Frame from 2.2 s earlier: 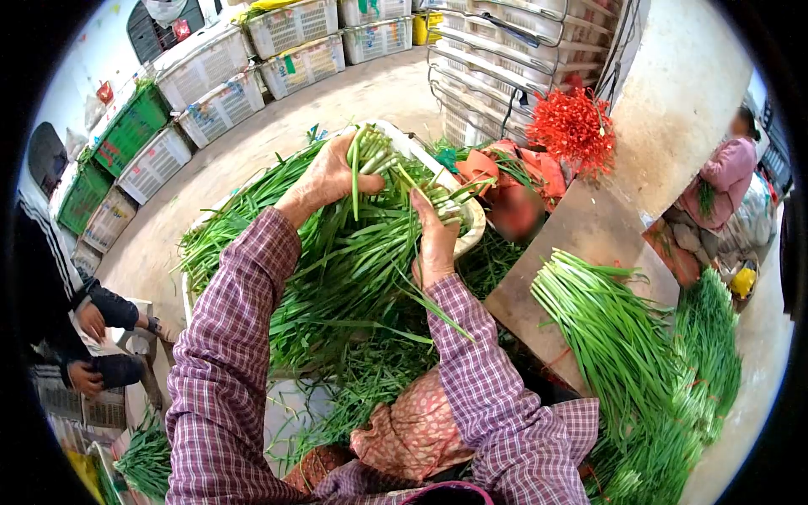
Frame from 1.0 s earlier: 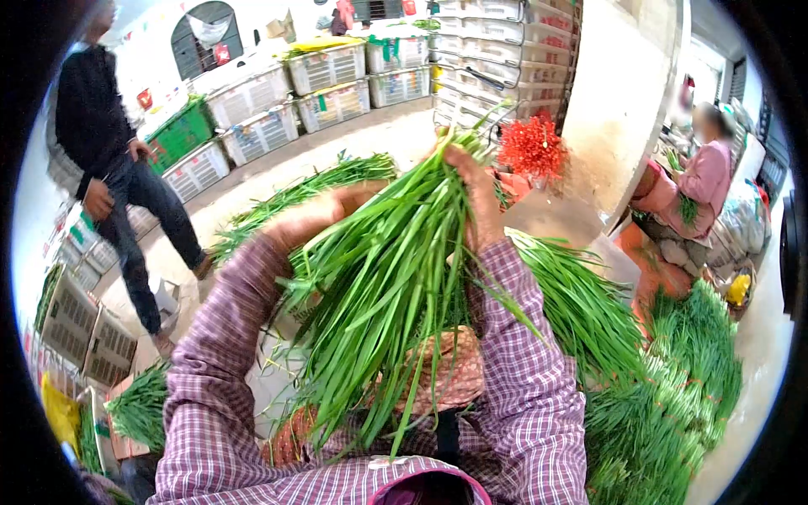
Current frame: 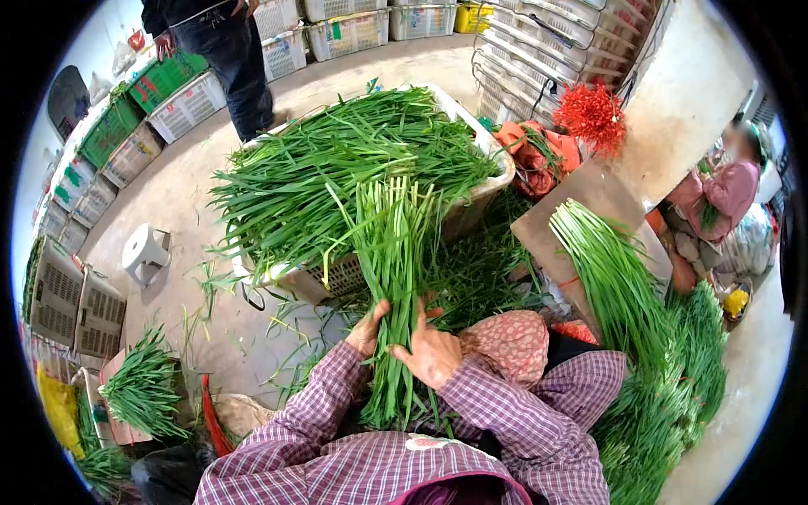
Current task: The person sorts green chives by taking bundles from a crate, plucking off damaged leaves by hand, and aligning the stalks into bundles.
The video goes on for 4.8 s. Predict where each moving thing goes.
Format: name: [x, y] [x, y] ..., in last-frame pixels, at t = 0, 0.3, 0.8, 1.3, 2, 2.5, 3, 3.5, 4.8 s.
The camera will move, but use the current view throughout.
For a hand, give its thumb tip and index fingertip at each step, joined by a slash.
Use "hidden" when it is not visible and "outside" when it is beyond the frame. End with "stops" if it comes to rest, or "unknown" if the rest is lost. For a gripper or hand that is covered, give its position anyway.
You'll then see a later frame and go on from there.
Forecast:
bunch of green chives: [394, 290] [381, 278] [380, 256] [385, 259] [353, 262] [348, 261] [328, 258] [341, 269] [323, 273]
left hand: [383, 302]/[412, 291] [383, 310]/[392, 290] [387, 332]/[387, 290] [377, 333]/[385, 297] [339, 337]/[342, 297] [340, 343]/[342, 300] [324, 333]/[328, 303] [345, 338]/[351, 306] [317, 340]/[322, 319]
right hand: [389, 350]/[425, 301] [386, 358]/[408, 308] [478, 225]/[462, 213] [500, 210]/[497, 201] [502, 223]/[486, 201] [481, 228]/[487, 209] [523, 229]/[525, 224] [390, 264]/[437, 191] [549, 187]/[533, 179]

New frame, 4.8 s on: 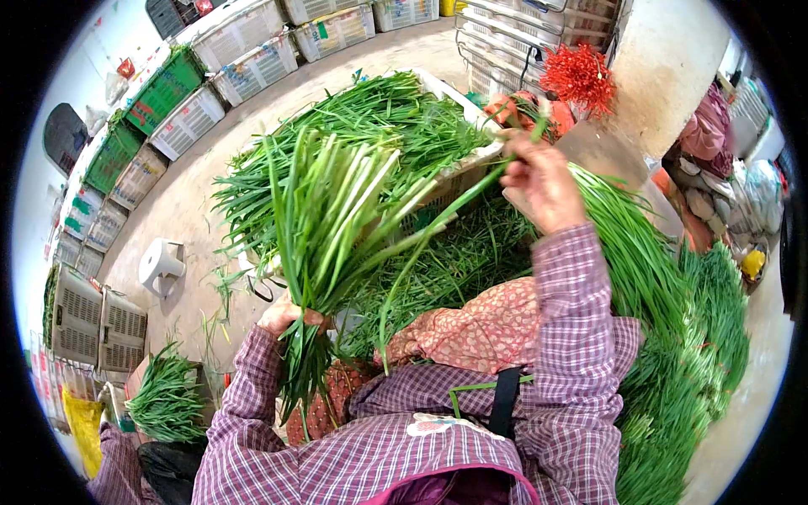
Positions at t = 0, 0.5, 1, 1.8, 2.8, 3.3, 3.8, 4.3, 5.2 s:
bunch of green chives: [318, 252] [310, 252] [295, 251] [296, 253] [316, 260] [339, 267] [316, 275] [336, 275] [351, 282]
left hand: [316, 316]/[321, 297] [311, 310]/[322, 299] [298, 312]/[317, 296] [287, 319]/[317, 296] [310, 332]/[340, 302] [320, 344]/[346, 311] [302, 345]/[307, 303] [313, 341]/[316, 287] [322, 350]/[334, 301]
right hand: [517, 138]/[502, 133] [399, 219]/[416, 223] [459, 214]/[466, 191] [454, 234]/[454, 233] [355, 250]/[342, 212] [414, 206]/[406, 209] [522, 159]/[516, 156] [407, 195]/[410, 194] [393, 204]/[398, 186]

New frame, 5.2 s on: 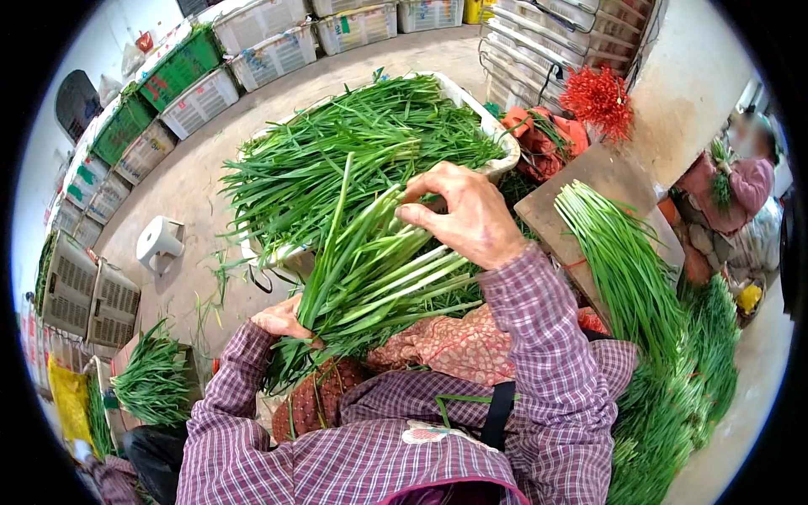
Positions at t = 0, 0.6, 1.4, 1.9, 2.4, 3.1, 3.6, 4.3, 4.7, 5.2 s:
bunch of green chives: [353, 284] [363, 282] [343, 280] [333, 277] [332, 282] [335, 282] [328, 277] [326, 276] [322, 268] [326, 267]
left hand: [318, 351]/[334, 302] [326, 337]/[336, 299] [317, 311]/[320, 263] [308, 292]/[332, 246] [301, 290]/[337, 250] [291, 291]/[331, 260] [290, 284]/[320, 251] [293, 285]/[320, 248] [277, 284]/[296, 241] [285, 289]/[304, 241]
right hand: [410, 212]/[416, 194] [414, 218]/[427, 207] [545, 203]/[552, 190] [431, 235]/[449, 243] [396, 243]/[416, 225] [432, 233]/[447, 234] [471, 242]/[477, 244] [434, 255]/[443, 259] [467, 254]/[475, 251] [472, 234]/[485, 238]

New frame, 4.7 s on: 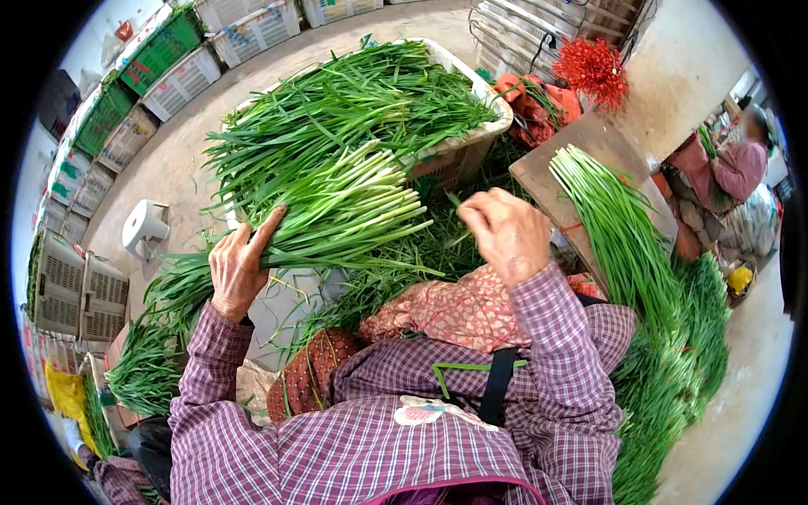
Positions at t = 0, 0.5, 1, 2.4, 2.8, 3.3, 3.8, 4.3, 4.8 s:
bunch of green chives: [309, 234] [314, 232] [313, 222] [331, 237] [343, 245] [319, 246] [335, 252] [318, 241] [321, 245]
left hand: [262, 254]/[281, 204] [271, 259]/[290, 205] [313, 291]/[312, 247] [324, 309]/[328, 264] [332, 318]/[335, 277] [312, 310]/[316, 272] [332, 313]/[338, 276] [308, 309]/[317, 275] [312, 313]/[321, 276]
right hand: [465, 212]/[473, 210] [468, 193]/[483, 198] [475, 185]/[489, 191] [454, 179]/[464, 180] [408, 169]/[412, 156] [556, 184]/[560, 178] [358, 211]/[360, 205] [505, 159]/[500, 156] [485, 171]/[492, 176]

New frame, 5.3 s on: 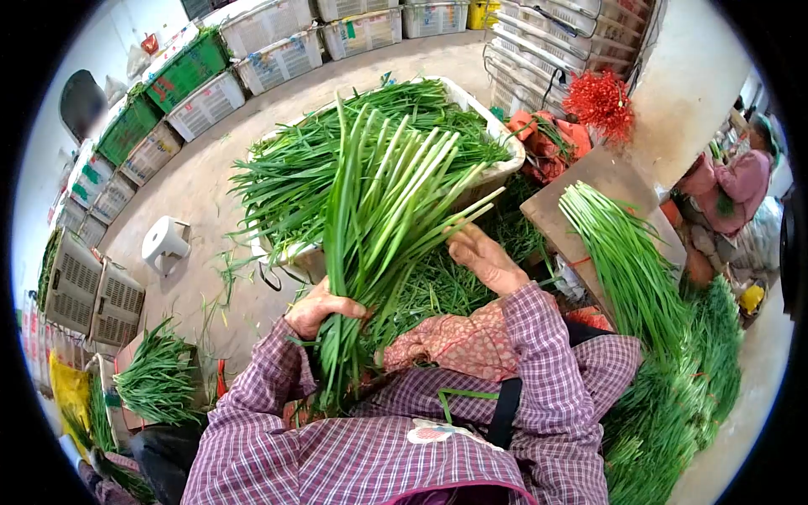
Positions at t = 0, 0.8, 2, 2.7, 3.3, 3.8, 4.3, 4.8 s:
bunch of green chives: [364, 252] [482, 287] [462, 296] [454, 294] [453, 298] [440, 296] [436, 298] [456, 295]
left hand: [359, 310]/[373, 284] [378, 344]/[400, 318] [443, 211]/[465, 182] [447, 211]/[457, 192] [447, 210]/[462, 190] [430, 203]/[437, 192] [423, 204]/[429, 194] [460, 216]/[462, 188]
right hand: [445, 248]/[458, 218] [507, 261]/[476, 251] [470, 275]/[475, 221] [566, 164]/[552, 166] [493, 193]/[487, 198] [495, 201]/[503, 204] [568, 167]/[577, 162] [442, 187]/[449, 172]

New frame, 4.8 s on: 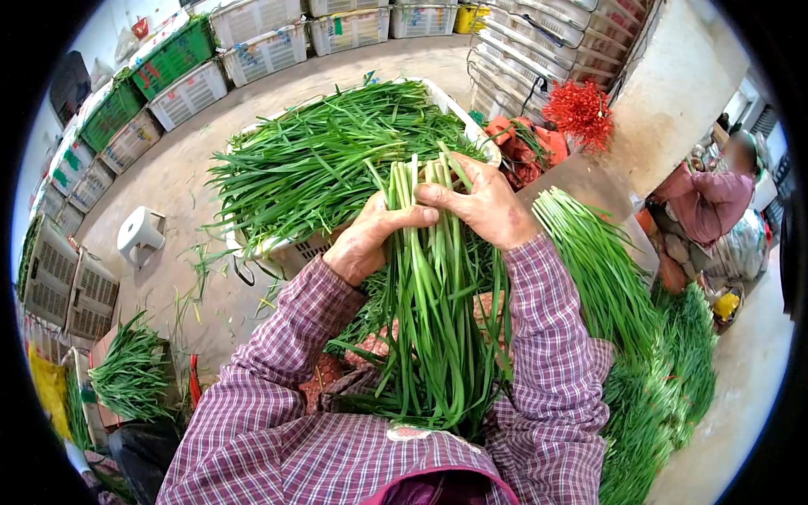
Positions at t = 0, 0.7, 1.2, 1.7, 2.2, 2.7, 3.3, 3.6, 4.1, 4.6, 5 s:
bunch of green chives: [429, 290] [442, 295] [441, 295] [444, 292] [535, 215] [417, 255] [430, 294] [441, 313] [422, 279] [412, 286] [422, 277]
left hand: [435, 214]/[438, 188] [419, 212]/[426, 198] [431, 218]/[435, 204] [371, 172]/[378, 175] [204, 98]/[209, 84] [400, 109]/[425, 125] [443, 224]/[465, 183] [408, 226]/[464, 215] [441, 176]/[453, 169] [438, 177]/[455, 158] [442, 181]/[454, 168]
right hand: [420, 185]/[426, 172] [463, 178]/[469, 174] [428, 199]/[441, 178] [504, 165]/[511, 152] [595, 116]/[599, 105] [440, 117]/[441, 92] [413, 178]/[472, 71] [416, 212]/[415, 199] [474, 192]/[480, 164] [443, 237]/[453, 225] [488, 157]/[494, 143]

